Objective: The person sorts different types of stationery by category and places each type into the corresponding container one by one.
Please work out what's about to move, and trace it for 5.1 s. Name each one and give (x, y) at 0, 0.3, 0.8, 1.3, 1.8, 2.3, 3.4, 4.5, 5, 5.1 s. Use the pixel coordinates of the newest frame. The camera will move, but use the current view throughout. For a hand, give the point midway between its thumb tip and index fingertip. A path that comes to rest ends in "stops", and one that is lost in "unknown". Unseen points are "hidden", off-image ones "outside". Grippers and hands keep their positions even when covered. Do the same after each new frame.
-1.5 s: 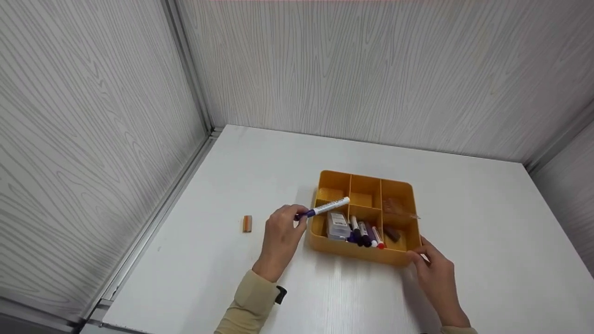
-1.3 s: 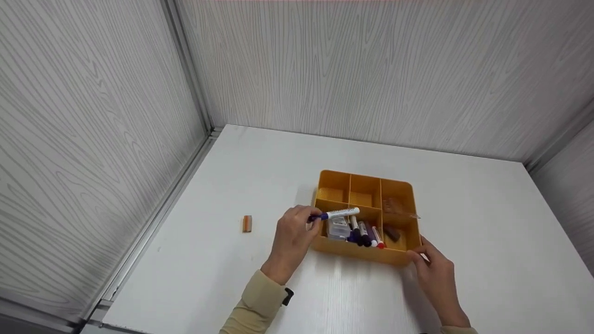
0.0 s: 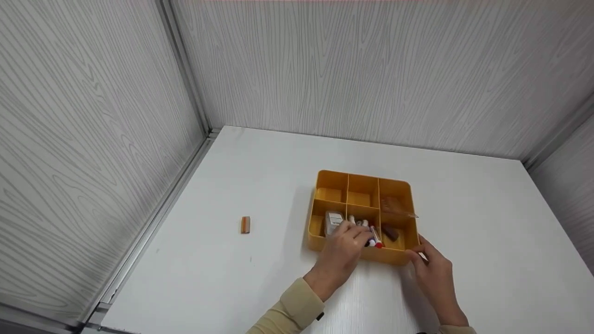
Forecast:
small orange and gray eraser: (245, 225) (245, 225) (245, 225) (245, 225) (245, 225) hidden hidden (286, 203) (323, 208) (332, 210)
left hand: (365, 233) (370, 235) (373, 235) (352, 220) (302, 204) (262, 208) (247, 224) (291, 203) (330, 206) (338, 208)

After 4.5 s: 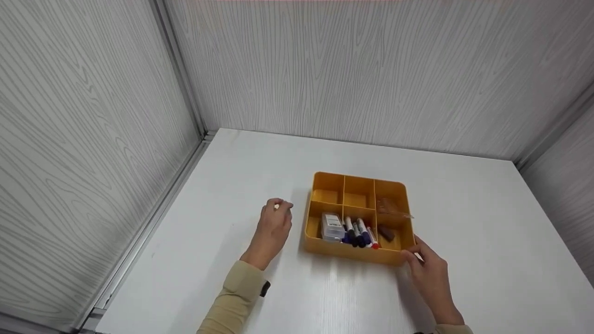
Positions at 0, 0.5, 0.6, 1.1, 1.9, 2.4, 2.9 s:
small orange and gray eraser: (283, 205) (320, 210) (328, 211) (374, 217) hidden hidden hidden
left hand: (288, 205) (326, 207) (334, 210) (376, 224) (397, 240) (404, 246) unknown

